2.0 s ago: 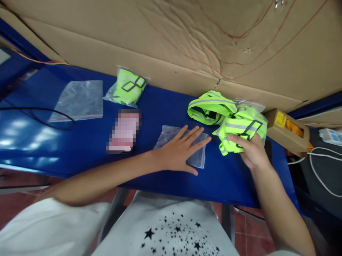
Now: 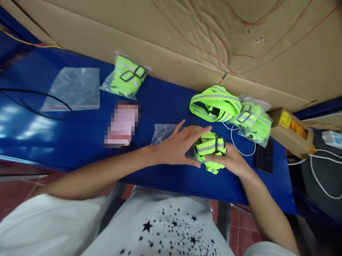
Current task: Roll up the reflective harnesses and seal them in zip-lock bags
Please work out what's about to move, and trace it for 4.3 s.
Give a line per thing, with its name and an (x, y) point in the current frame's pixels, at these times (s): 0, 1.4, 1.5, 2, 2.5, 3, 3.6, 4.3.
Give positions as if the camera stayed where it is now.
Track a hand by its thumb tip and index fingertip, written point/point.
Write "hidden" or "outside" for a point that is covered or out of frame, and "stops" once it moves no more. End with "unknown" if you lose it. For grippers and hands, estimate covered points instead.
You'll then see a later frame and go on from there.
clear zip-lock bag: (168, 137) (164, 146) (164, 146) (169, 147) (175, 151) (176, 157) (175, 137) (181, 153)
rolled neon reflective harness: (211, 151) (207, 159) (208, 159) (207, 156) (209, 154) (210, 153) (208, 157) (210, 146)
left hand: (199, 166)/(211, 128) (204, 169)/(215, 139) (206, 171)/(218, 138) (202, 160)/(221, 130) (204, 156)/(228, 129) (209, 163)/(212, 138) (206, 161)/(218, 138) (217, 151)/(223, 128)
right hand: (205, 157)/(203, 148) (201, 164)/(201, 147) (202, 168)/(203, 143) (205, 149)/(205, 138) (210, 148)/(209, 144) (212, 152)/(211, 151) (216, 150)/(212, 151) (219, 145)/(222, 130)

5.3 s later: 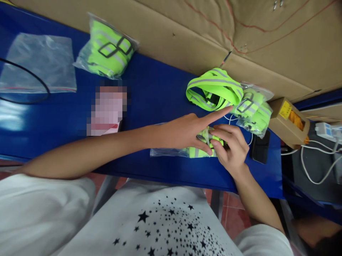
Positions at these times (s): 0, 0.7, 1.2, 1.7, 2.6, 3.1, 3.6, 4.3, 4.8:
clear zip-lock bag: (179, 150) (185, 153) (184, 141) (179, 124) (197, 142) (189, 155) (186, 155) (189, 160) (192, 161)
rolled neon reflective harness: (206, 144) (212, 143) (211, 136) (187, 122) (196, 150) (189, 158) (187, 157) (190, 162) (193, 164)
left hand: (210, 148)/(230, 108) (215, 155)/(234, 110) (211, 156)/(228, 106) (208, 143)/(221, 134) (206, 133)/(213, 108) (197, 132)/(200, 133) (192, 128)/(196, 130) (195, 146)/(199, 129) (196, 142)/(199, 140)
right hand: (211, 141)/(210, 132) (216, 148)/(216, 134) (211, 139)/(216, 130) (206, 150)/(200, 152) (215, 152)/(228, 125) (211, 132)/(210, 136) (210, 133)/(210, 136) (204, 136)/(206, 138) (205, 137)/(205, 140)

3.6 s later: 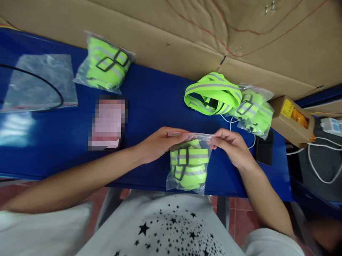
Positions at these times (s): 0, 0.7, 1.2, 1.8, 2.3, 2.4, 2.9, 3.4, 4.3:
clear zip-lock bag: (188, 162) (191, 167) (195, 169) (197, 174) (197, 176) (195, 175) (192, 179) (181, 183) (181, 183)
rolled neon reflective harness: (189, 164) (192, 169) (196, 171) (197, 177) (198, 178) (196, 176) (192, 181) (181, 187) (181, 187)
left hand: (192, 135)/(196, 136) (196, 153)/(199, 135) (197, 148)/(200, 146) (199, 153)/(202, 154) (201, 151)/(203, 149) (200, 147)/(202, 148) (200, 152)/(198, 159) (198, 163)/(193, 170) (198, 160)/(198, 161)
right hand: (211, 139)/(211, 141) (205, 142)/(207, 143) (206, 143)/(207, 145) (203, 149)/(202, 149) (203, 147)/(204, 148) (203, 147)/(202, 145) (203, 150)/(201, 152) (201, 156)/(198, 158) (209, 154)/(207, 153)

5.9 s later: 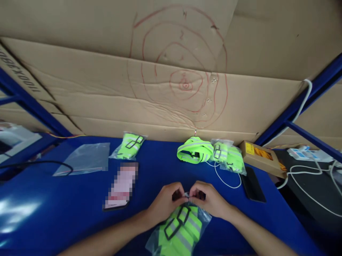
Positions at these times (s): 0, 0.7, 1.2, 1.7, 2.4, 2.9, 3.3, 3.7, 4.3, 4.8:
clear zip-lock bag: (179, 228) (180, 231) (182, 230) (191, 214) (178, 218) (177, 219) (175, 223) (175, 212) (179, 190) (179, 193)
rolled neon reflective harness: (179, 230) (180, 235) (182, 232) (186, 218) (178, 221) (177, 219) (176, 224) (177, 213) (180, 192) (180, 195)
left hand: (187, 199)/(183, 199) (189, 202)/(186, 202) (188, 203)/(188, 202) (190, 202)/(192, 204) (185, 187)/(187, 192) (185, 184)/(186, 191) (188, 185)/(188, 190) (180, 167)/(180, 172) (182, 156)/(181, 152) (180, 154)/(179, 151)
right hand: (190, 200)/(191, 199) (189, 201)/(194, 201) (188, 204)/(191, 205) (193, 209)/(197, 206) (189, 187)/(187, 191) (189, 189)/(186, 184) (189, 187)/(190, 185) (189, 177)/(188, 174) (186, 160)/(186, 156) (190, 159)/(187, 157)

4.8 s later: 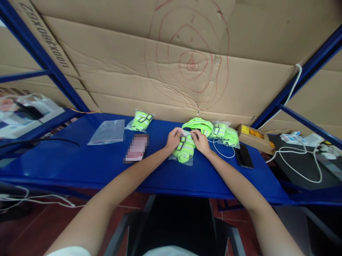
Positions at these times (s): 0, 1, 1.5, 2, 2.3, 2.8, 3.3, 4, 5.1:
loose neon reflective harness: (198, 126) (198, 126) (198, 126) (198, 126) (198, 126) (198, 126) (198, 126) (194, 124) (191, 126)
left hand: (183, 129)/(183, 128) (180, 127)/(182, 131) (178, 127)/(178, 126) (179, 127)/(178, 126) (179, 129)/(177, 127) (183, 127)/(184, 114) (191, 132)/(196, 115) (193, 125)/(192, 119) (182, 123)/(185, 121)
right hand: (191, 134)/(189, 133) (192, 135)/(193, 133) (190, 136)/(192, 133) (190, 135)/(192, 131) (189, 139)/(190, 134) (191, 134)/(190, 125) (194, 130)/(198, 117) (198, 126)/(197, 120) (201, 126)/(198, 120)

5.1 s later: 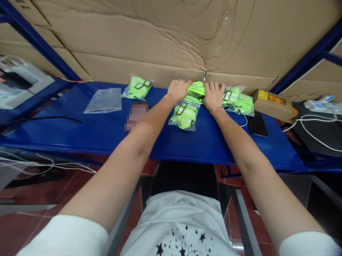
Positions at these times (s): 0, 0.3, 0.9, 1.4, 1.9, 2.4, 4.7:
loose neon reflective harness: (196, 92) (195, 93) (192, 88) (194, 83) (213, 68) (205, 56) hidden
left hand: (186, 88)/(189, 86) (177, 92)/(183, 91) (177, 94)/(174, 95) (175, 85)/(174, 86) (202, 89)/(209, 72) (203, 70)/(198, 80) unknown
right hand: (208, 91)/(205, 85) (213, 93)/(210, 89) (208, 103)/(207, 91) (214, 95)/(217, 91) unknown

